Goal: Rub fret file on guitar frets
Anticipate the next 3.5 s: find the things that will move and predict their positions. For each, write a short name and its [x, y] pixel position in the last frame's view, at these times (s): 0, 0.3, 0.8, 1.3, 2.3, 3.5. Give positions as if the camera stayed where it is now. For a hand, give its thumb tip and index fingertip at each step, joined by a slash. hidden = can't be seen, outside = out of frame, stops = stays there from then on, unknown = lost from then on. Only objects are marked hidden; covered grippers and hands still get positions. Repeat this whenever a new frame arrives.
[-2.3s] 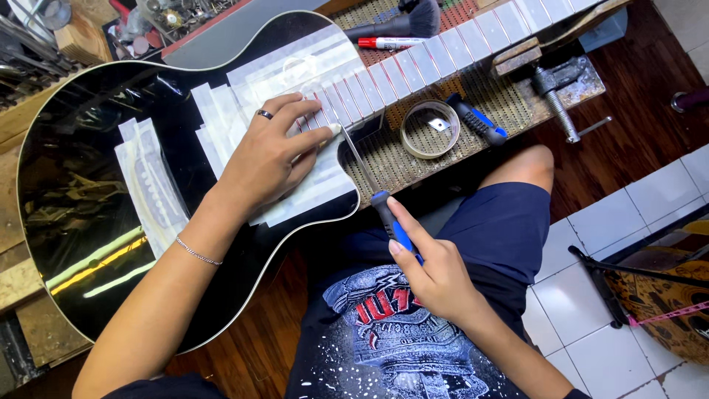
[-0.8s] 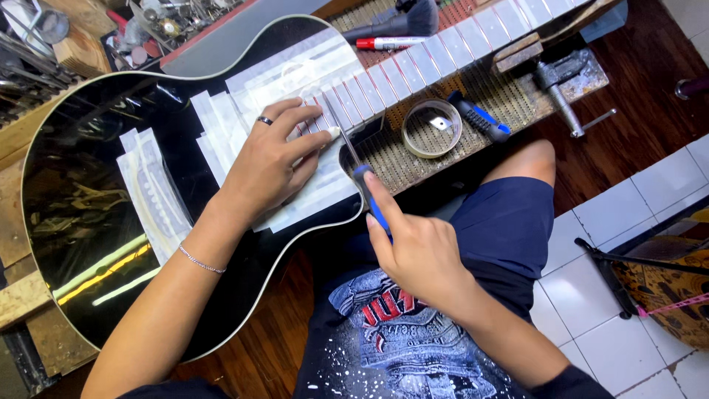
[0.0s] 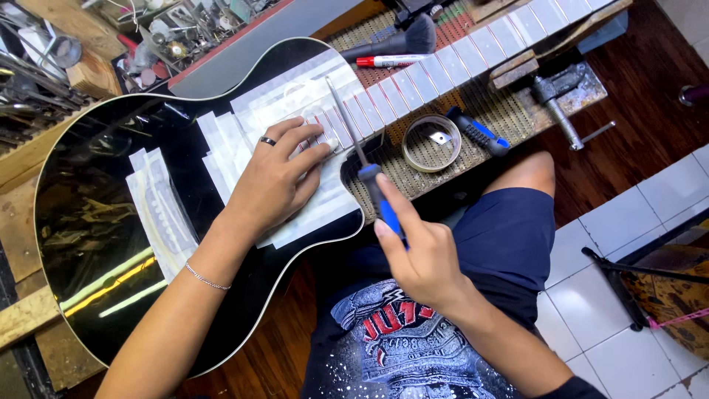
fret file with blue and black handle: [370, 176] [399, 191] [397, 193] [393, 201] [392, 215] [391, 221]
left hand: [317, 161]/[332, 150] [322, 162]/[331, 143] [330, 161]/[327, 127] [329, 162]/[314, 110] [323, 164]/[322, 141] [323, 161]/[320, 147]
right hand: [380, 228]/[376, 179] [418, 235]/[408, 194] [421, 232]/[408, 191] [416, 240]/[405, 198] [417, 252]/[407, 212] [421, 255]/[403, 217]

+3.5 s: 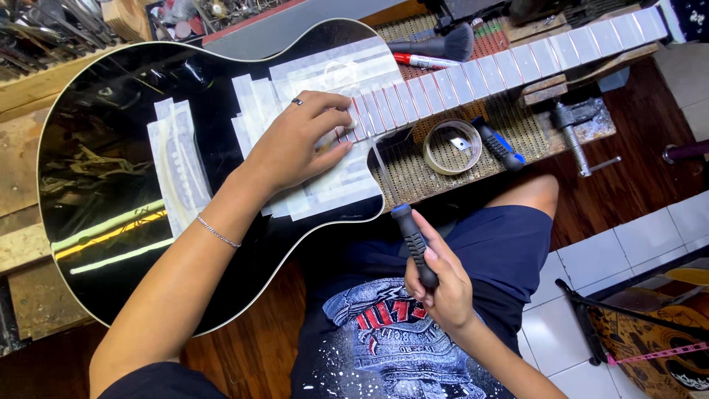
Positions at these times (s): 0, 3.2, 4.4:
fret file with blue and black handle: [402, 214] [422, 154] [426, 177]
left hand: [348, 144]/[348, 129] [191, 126]/[171, 68] [352, 111]/[352, 80]
right hand: [428, 251]/[413, 213] [443, 194]/[434, 156] [445, 221]/[439, 180]

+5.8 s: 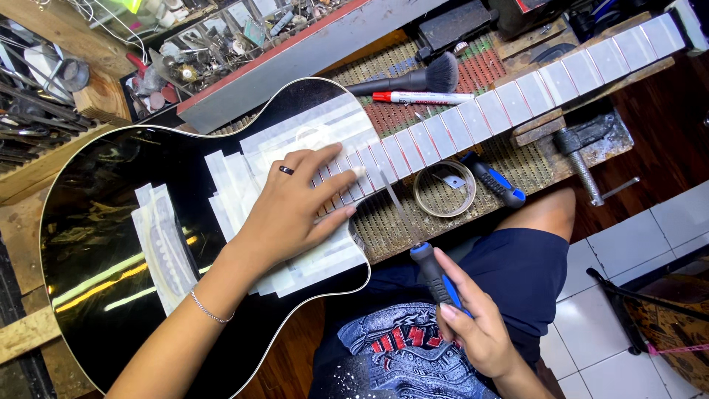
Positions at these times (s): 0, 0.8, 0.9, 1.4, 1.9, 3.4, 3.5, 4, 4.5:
fret file with blue and black handle: [422, 254] [413, 258] [406, 251] [396, 229] [395, 229] [400, 239] [396, 229] [395, 227] [397, 236]
left hand: [352, 209]/[355, 175] [352, 203]/[361, 189] stops
right hand: [446, 306]/[438, 251] [425, 310]/[424, 260] [418, 304]/[419, 251] [406, 283]/[407, 230] [405, 281]/[406, 230] [409, 290]/[411, 238] [408, 281]/[409, 228] [408, 278]/[408, 228] [415, 284]/[411, 235]

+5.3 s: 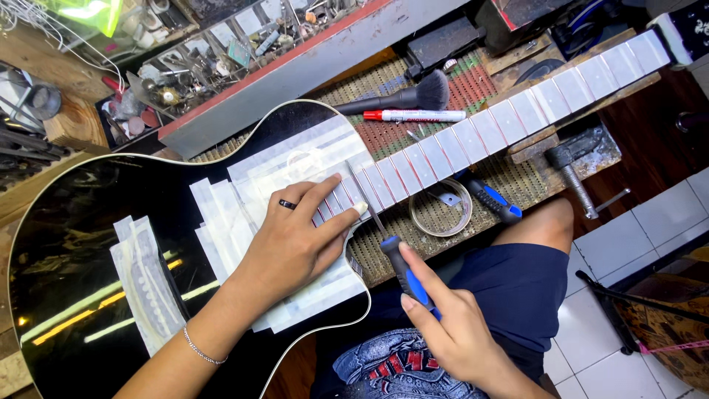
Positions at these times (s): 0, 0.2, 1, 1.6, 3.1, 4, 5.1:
fret file with blue and black handle: [391, 246] [409, 281] [393, 246] [393, 247] [393, 252] [409, 282] [400, 257]
right hand: [406, 300]/[404, 245] [427, 335]/[422, 282] [407, 300]/[405, 244] [410, 299]/[406, 245] [408, 306]/[407, 249] [426, 337]/[423, 280] [428, 305]/[413, 252]

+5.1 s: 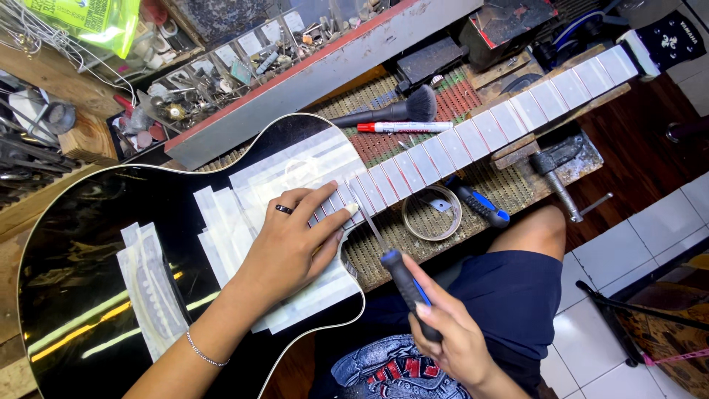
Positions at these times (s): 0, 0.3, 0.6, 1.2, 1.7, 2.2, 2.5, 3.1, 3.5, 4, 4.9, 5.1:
fret file with blue and black handle: [391, 260] [388, 231] [399, 266] [396, 284] [389, 269] [383, 258] [397, 282] [379, 252] [378, 253] [386, 263] stops
right hand: [418, 306]/[404, 256] [409, 279]/[403, 228] [410, 321]/[414, 275] [410, 335]/[409, 293] [401, 321]/[400, 274] [397, 312]/[396, 261] [411, 337]/[413, 287] [395, 310]/[394, 257] [390, 308]/[392, 254] [399, 319]/[399, 266] [402, 320]/[398, 275] [402, 321]/[399, 274]

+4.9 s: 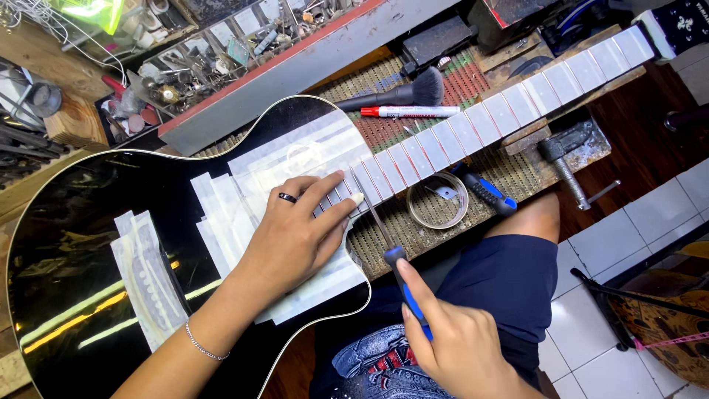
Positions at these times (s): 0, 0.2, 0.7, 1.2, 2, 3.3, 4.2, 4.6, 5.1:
fret file with blue and black handle: [395, 256] [396, 257] [386, 234] [398, 217] [412, 274] [409, 270] [397, 238] [391, 245] [392, 243]
right hand: [410, 309]/[407, 264] [410, 310]/[408, 263] [397, 289]/[397, 236] [413, 275]/[413, 221] [435, 325]/[423, 275] [426, 321]/[418, 267] [427, 282]/[412, 232] [407, 298]/[405, 240] [412, 292]/[405, 238]

